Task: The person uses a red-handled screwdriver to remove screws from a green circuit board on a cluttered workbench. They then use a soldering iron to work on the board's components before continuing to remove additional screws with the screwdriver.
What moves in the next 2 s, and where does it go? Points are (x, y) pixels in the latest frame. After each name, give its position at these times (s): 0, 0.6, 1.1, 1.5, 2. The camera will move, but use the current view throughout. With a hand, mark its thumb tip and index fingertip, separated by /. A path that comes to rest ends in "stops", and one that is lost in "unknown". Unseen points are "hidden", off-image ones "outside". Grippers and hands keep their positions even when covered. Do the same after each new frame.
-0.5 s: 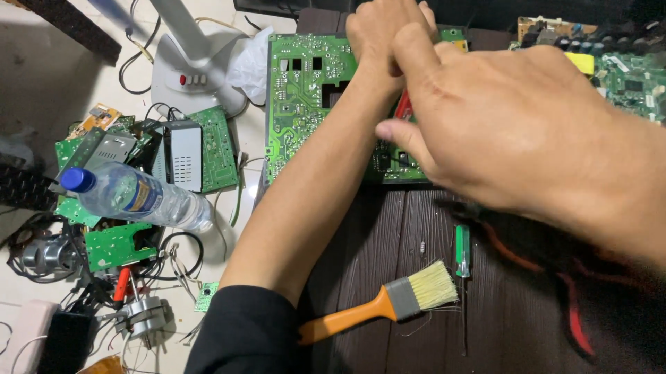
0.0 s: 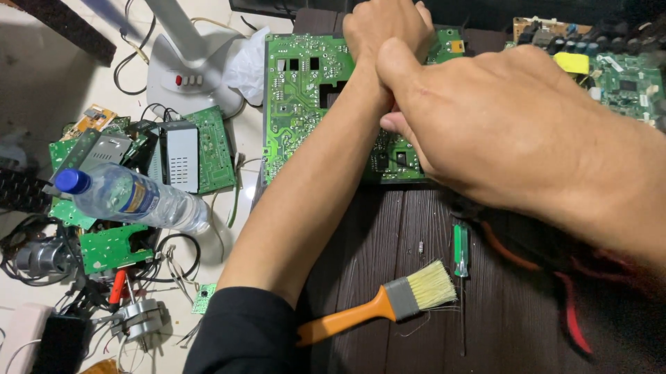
red-handled screwdriver: (395, 108) (404, 107) (397, 111) (477, 86) (446, 107)
right hand: (385, 125)/(418, 82) (396, 128)/(423, 90) (383, 128)/(422, 79) (448, 105)/(469, 76) (431, 123)/(439, 103)

